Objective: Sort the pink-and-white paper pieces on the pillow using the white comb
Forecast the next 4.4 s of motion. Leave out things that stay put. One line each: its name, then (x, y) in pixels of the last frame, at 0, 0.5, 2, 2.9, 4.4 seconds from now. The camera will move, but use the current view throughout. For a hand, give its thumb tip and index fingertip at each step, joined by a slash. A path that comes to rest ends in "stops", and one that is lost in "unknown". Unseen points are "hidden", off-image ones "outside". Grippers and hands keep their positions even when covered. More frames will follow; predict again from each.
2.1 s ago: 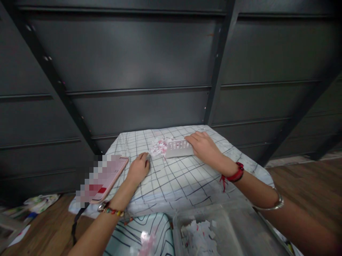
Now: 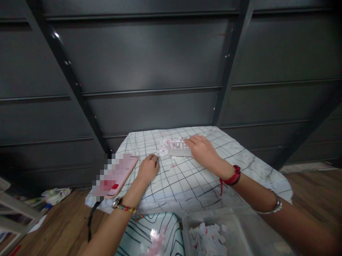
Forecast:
white plastic comb: (180, 148) (182, 150) (180, 151) (176, 152) (172, 152)
left hand: (156, 162)/(159, 158) (156, 162)/(159, 158) (156, 162)/(158, 158) (150, 163)/(155, 151) (151, 163)/(152, 158)
right hand: (193, 145)/(185, 145) (196, 146)/(189, 145) (194, 148)/(185, 147) (191, 149)/(182, 148) (187, 148)/(175, 147)

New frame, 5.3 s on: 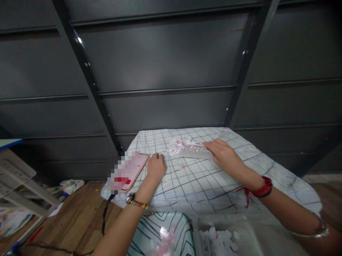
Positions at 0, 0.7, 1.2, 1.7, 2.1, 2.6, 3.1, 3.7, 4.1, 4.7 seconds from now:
white plastic comb: (196, 151) (188, 150) (187, 151) (183, 152) (184, 155) (194, 153) (202, 148) (197, 151) (189, 159) (180, 175)
left hand: (162, 161)/(162, 156) (162, 161)/(162, 156) (162, 161)/(162, 156) (162, 161)/(163, 157) (162, 161)/(163, 157) (163, 161)/(163, 157) (167, 170)/(163, 161) (170, 180)/(163, 163) (172, 186)/(162, 163) (160, 196)/(154, 167)
right hand: (212, 150)/(201, 146) (204, 148)/(194, 146) (202, 147)/(191, 146) (198, 148)/(187, 147) (200, 150)/(189, 151) (212, 150)/(202, 147) (217, 143)/(208, 143) (211, 146)/(203, 147) (205, 155)/(193, 152) (200, 174)/(188, 175)

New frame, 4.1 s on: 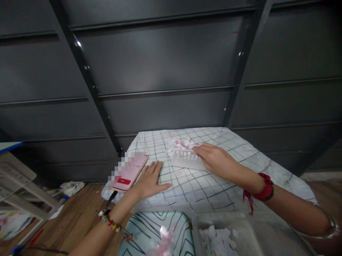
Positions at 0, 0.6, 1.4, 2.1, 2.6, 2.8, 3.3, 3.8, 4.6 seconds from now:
white plastic comb: (188, 159) (178, 174) (181, 166) (182, 162) (187, 143) (187, 141) (189, 140) (208, 142) (213, 155)
left hand: (171, 186)/(162, 163) (160, 195)/(154, 167) unknown
right hand: (203, 154)/(191, 152) (197, 173)/(186, 174) (198, 159)/(187, 159) (197, 159)/(189, 158) (198, 138)/(191, 136) (196, 134)/(190, 133) (199, 134)/(191, 132) (219, 136)/(213, 133) (227, 147)/(219, 143)

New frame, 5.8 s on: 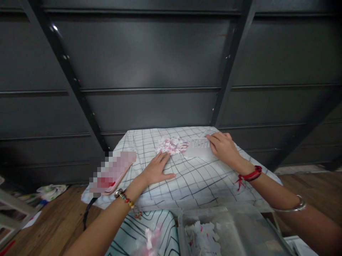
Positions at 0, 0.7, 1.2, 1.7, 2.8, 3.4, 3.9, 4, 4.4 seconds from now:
white plastic comb: (198, 147) (196, 152) (196, 150) (195, 149) (202, 153) stops
left hand: (175, 177)/(171, 154) (175, 177)/(171, 155) (175, 176)/(171, 156) (175, 176)/(171, 157) (175, 176)/(171, 158) (174, 174)/(178, 164) (179, 172)/(184, 165) (179, 171)/(184, 166) (177, 169)/(179, 167)
right hand: (210, 141)/(204, 139) (208, 147)/(199, 145) (209, 146)/(199, 144) (208, 146)/(199, 143) (216, 147)/(208, 145) stops

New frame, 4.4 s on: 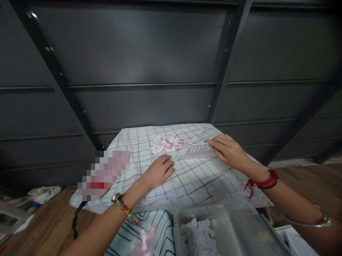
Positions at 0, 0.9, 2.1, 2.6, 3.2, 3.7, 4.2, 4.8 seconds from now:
white plastic comb: (199, 151) (197, 151) (178, 151) (181, 152) (161, 185) (162, 185) (158, 205) (151, 216)
left hand: (173, 168)/(175, 165) (164, 159)/(166, 164) (165, 179)/(151, 156) (156, 191)/(147, 163) (145, 202)/(142, 168) (141, 207)/(142, 168) stops
right hand: (213, 146)/(204, 144) (211, 147)/(202, 145) (190, 146)/(182, 144) (194, 148)/(186, 147) (180, 178)/(172, 178) (182, 180)/(173, 179) (188, 200)/(169, 198) (183, 211)/(165, 209)

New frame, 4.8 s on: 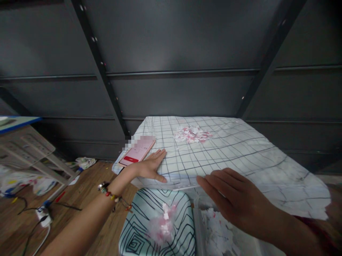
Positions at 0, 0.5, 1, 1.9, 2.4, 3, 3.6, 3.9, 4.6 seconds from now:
white plastic comb: (186, 187) (186, 187) (197, 140) (195, 142) (213, 147) (259, 177) (215, 123) (200, 126) (176, 121)
pile of pink-and-white paper pieces: (193, 134) (193, 134) (193, 134) (193, 134) (193, 134) (193, 134) (193, 134) (193, 134) (184, 133)
left hand: (166, 183)/(167, 152) (166, 184)/(166, 153) (175, 157)/(168, 144) unknown
right hand: (218, 189)/(199, 185) (218, 187)/(200, 184) (214, 138)/(205, 135) (212, 133)/(203, 136) (233, 137)/(220, 140) (283, 161)/(266, 165) (233, 120)/(222, 117) (214, 123)/(205, 118) (184, 115)/(179, 116)

